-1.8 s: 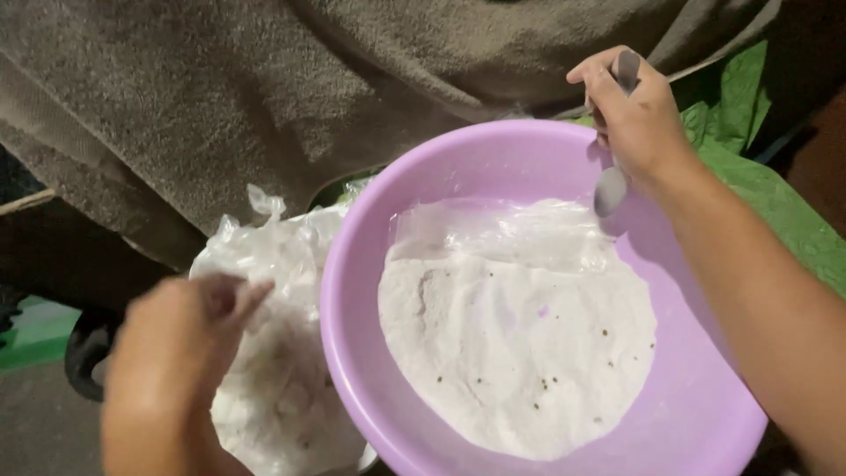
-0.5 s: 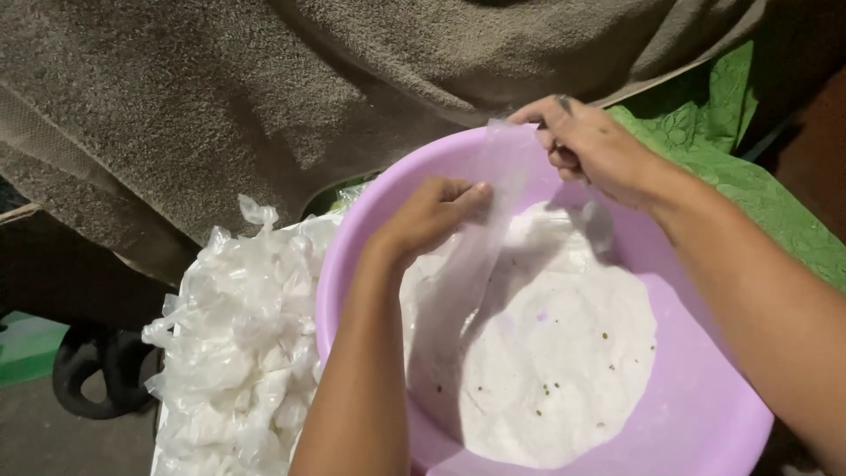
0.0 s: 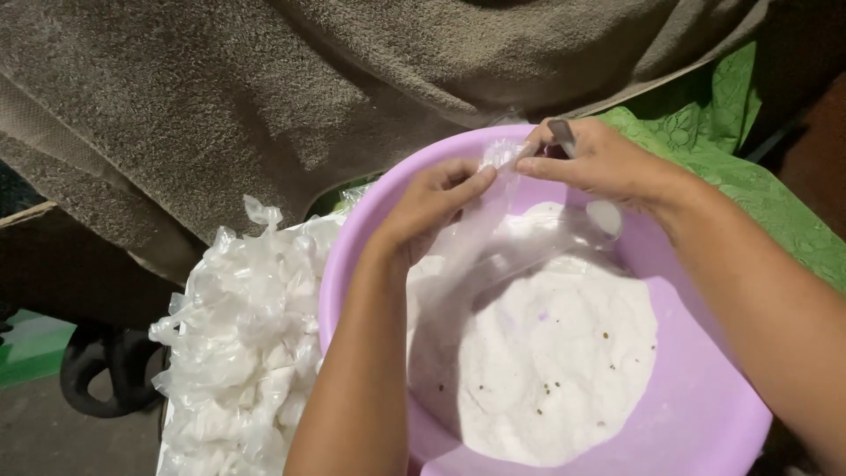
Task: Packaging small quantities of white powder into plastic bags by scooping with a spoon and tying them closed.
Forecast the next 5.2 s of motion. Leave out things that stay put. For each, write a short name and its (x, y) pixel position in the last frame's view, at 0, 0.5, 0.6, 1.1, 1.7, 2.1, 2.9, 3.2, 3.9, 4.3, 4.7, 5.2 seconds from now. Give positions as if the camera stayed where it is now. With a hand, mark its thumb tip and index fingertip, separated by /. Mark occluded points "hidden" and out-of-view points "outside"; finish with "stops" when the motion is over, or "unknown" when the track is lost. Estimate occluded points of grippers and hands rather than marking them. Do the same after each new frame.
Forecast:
metal spoon: (586, 181) (541, 181) (530, 194) (520, 170) (478, 291) (531, 200) (552, 134) (623, 87) (596, 140) (592, 208) (578, 181) (539, 180)
narrow clear plastic bag: (469, 238) (439, 207) (429, 215) (409, 200) (408, 211) (414, 240) (438, 256) (444, 242) (507, 167) (463, 176) (490, 175) (493, 154)
left hand: (496, 175)/(495, 178) (409, 123)/(416, 128) (383, 116)/(389, 122) (419, 122)/(425, 132) (410, 115)/(425, 131) (428, 142)/(441, 173) (472, 165)/(500, 191) (462, 159)/(490, 177) (518, 219)/(519, 212) (438, 146)/(439, 146) (483, 168)/(485, 165) (491, 166)/(490, 159)
right hand: (519, 169)/(520, 158) (553, 101)/(533, 152) (520, 148)/(536, 196) (528, 148)/(515, 167) (470, 259)/(473, 296) (540, 128)/(532, 183) (587, 80)/(546, 128) (718, 7)/(645, 64) (560, 87)/(566, 89) (520, 203)/(522, 214) (520, 141)/(516, 148) (480, 179)/(510, 166)

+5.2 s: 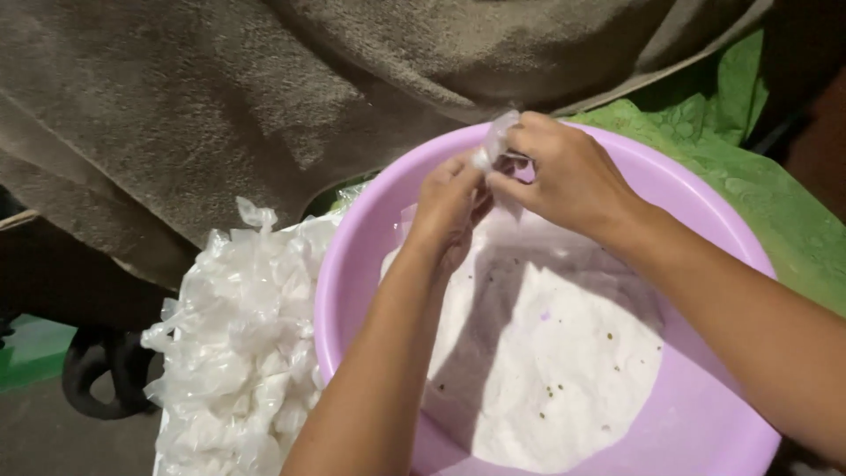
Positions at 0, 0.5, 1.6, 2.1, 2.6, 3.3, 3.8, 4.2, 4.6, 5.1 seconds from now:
metal spoon: (542, 178) (552, 165) (610, 154) (613, 150) (592, 177) (587, 175) (571, 186) (574, 183) (513, 230) (470, 242)
narrow clear plastic bag: (494, 152) (504, 176) hidden hidden hidden hidden hidden hidden hidden hidden
narrow clear plastic bag: hidden (510, 230) (510, 230) (503, 221) (478, 233) (470, 225) (443, 220) (457, 205) (412, 217) (408, 237)
left hand: (493, 164)/(492, 157) (511, 157)/(514, 183) (348, 270)/(339, 273) (529, 211)/(533, 219) (501, 199)/(482, 197) (496, 182)/(487, 180) (465, 165)/(460, 151) (479, 159)/(471, 160) (428, 138)/(414, 127) (428, 133)/(443, 154)
right hand: (482, 178)/(513, 164) (517, 166)/(516, 161) (558, 96)/(548, 109) (567, 80)/(548, 109) (528, 171)/(533, 172) (515, 166)/(522, 163) (518, 133)/(510, 162) (512, 170)/(503, 164) (512, 175)/(508, 203) (479, 221)/(473, 230)

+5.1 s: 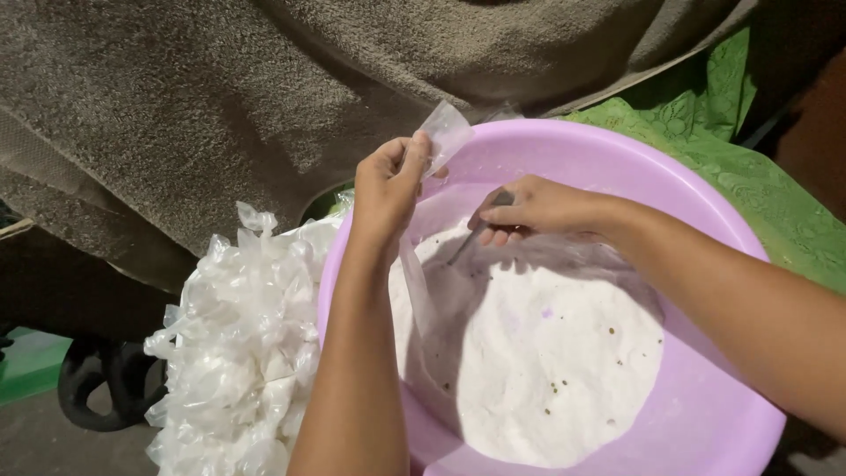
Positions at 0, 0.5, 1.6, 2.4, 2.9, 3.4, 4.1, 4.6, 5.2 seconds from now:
metal spoon: (469, 241) (553, 149) (567, 99) (545, 178) (601, 164) (567, 183) (542, 175) (543, 166) (559, 159)
narrow clear plastic bag: (407, 238) (405, 258) (430, 255) (466, 212) (480, 142) (505, 184) (490, 154) (477, 168) hidden
left hand: (424, 133)/(439, 153) (452, 168)/(443, 203) (448, 144)/(449, 198) (475, 152)/(497, 162) (432, 166)/(429, 171) (485, 206)/(484, 192) (490, 163)/(488, 158) (479, 163)/(489, 187) (337, 407)/(320, 419)
right hand: (478, 219)/(472, 229) (589, 79)/(564, 118) (607, 36)/(575, 75) (487, 177)/(496, 153) (555, 118)/(546, 114) (533, 165)/(501, 152) (489, 182)/(499, 170) (494, 171)/(501, 170) (508, 155)/(508, 155)

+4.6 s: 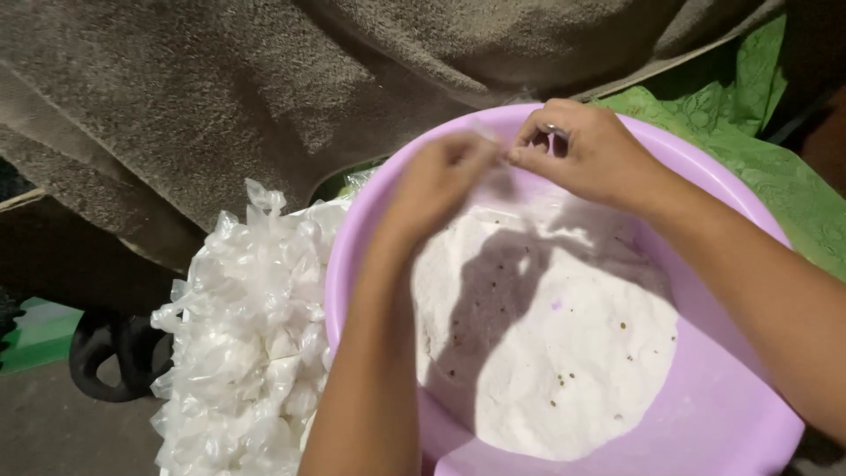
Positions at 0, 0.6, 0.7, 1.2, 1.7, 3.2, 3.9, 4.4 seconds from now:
metal spoon: (562, 152) (580, 145) (600, 151) (634, 129) (630, 132) (490, 255) (626, 92) (628, 82)
narrow clear plastic bag: hidden (514, 203) (514, 203) (514, 203) (505, 213) (461, 133) (477, 198) (492, 203)
left hand: (497, 145)/(506, 171) (344, 386)/(325, 398) (322, 342)/(323, 373) (550, 186)/(548, 188) (519, 236)/(523, 227) (440, 95)/(452, 97) (480, 171)/(449, 221) (492, 179)/(465, 239)
right hand: (511, 155)/(519, 155) (526, 140)/(526, 140) (539, 121)/(539, 121) (577, 74)/(572, 86) (575, 78)/(564, 89) (501, 227)/(508, 251) (691, 9)/(653, 60) outside/(664, 48)

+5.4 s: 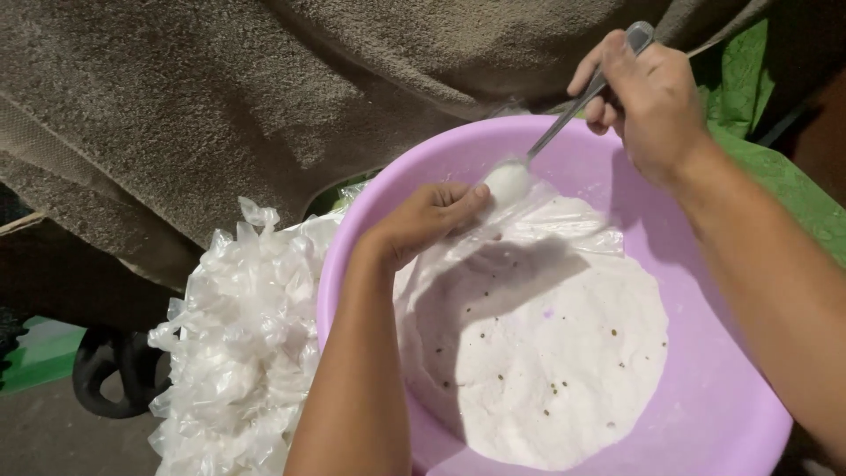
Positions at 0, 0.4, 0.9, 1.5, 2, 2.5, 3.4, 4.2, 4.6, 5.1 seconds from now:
metal spoon: (566, 116) (633, 73) (569, 144) (647, 107) (546, 204) (564, 188) (551, 151) (609, 149) (635, 129) (636, 123)
narrow clear plastic bag: (449, 251) (461, 253) (477, 187) (522, 133) (467, 190) (482, 191) (496, 157) hidden hidden hidden
narrow clear plastic bag: (568, 234) (568, 234) (568, 234) (568, 234) (568, 234) (568, 234) (568, 234) (568, 234) (568, 234) (518, 234)
left hand: (488, 194)/(465, 221) (476, 173)/(499, 196) (471, 151)/(498, 151) (485, 204)/(483, 207) (461, 203)/(453, 197) (497, 192)/(498, 168) (505, 163)/(497, 157) (336, 406)/(329, 430) (475, 222)/(468, 237) (544, 204)/(531, 206)
right hand: (608, 33)/(572, 89) outside/(687, 29) (501, 140)/(511, 134) (611, 64)/(603, 44) (495, 204)/(493, 207) (501, 166)/(499, 173) (512, 155)/(519, 154) (542, 110)/(543, 118) (603, 47)/(587, 64) (610, 36)/(588, 62)

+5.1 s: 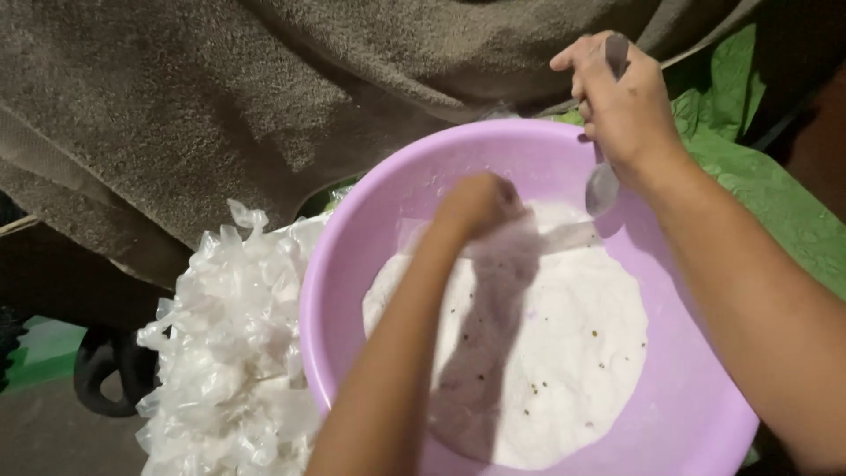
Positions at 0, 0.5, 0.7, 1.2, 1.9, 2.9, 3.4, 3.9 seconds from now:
metal spoon: (608, 130) (531, 175) (499, 188) (486, 193) (568, 105) (537, 118) (593, 91) (542, 135)
narrow clear plastic bag: (500, 238) (379, 167) (391, 184) (382, 236) (388, 257) (411, 257) (425, 229) (465, 180)
left hand: (526, 208)/(515, 210) (394, 126)/(398, 144) (411, 152)/(411, 161) (436, 168)/(432, 172) (443, 183)/(411, 212) (437, 158)/(455, 203) (445, 157)/(469, 165) (496, 196)/(499, 181)
right hand: (580, 44)/(561, 69) (517, 130)/(520, 167) (505, 169)/(505, 179) (508, 147)/(500, 167) (615, 37)/(589, 75) (566, 48)/(548, 88) (648, 3)/(615, 52) (491, 123)/(501, 115)

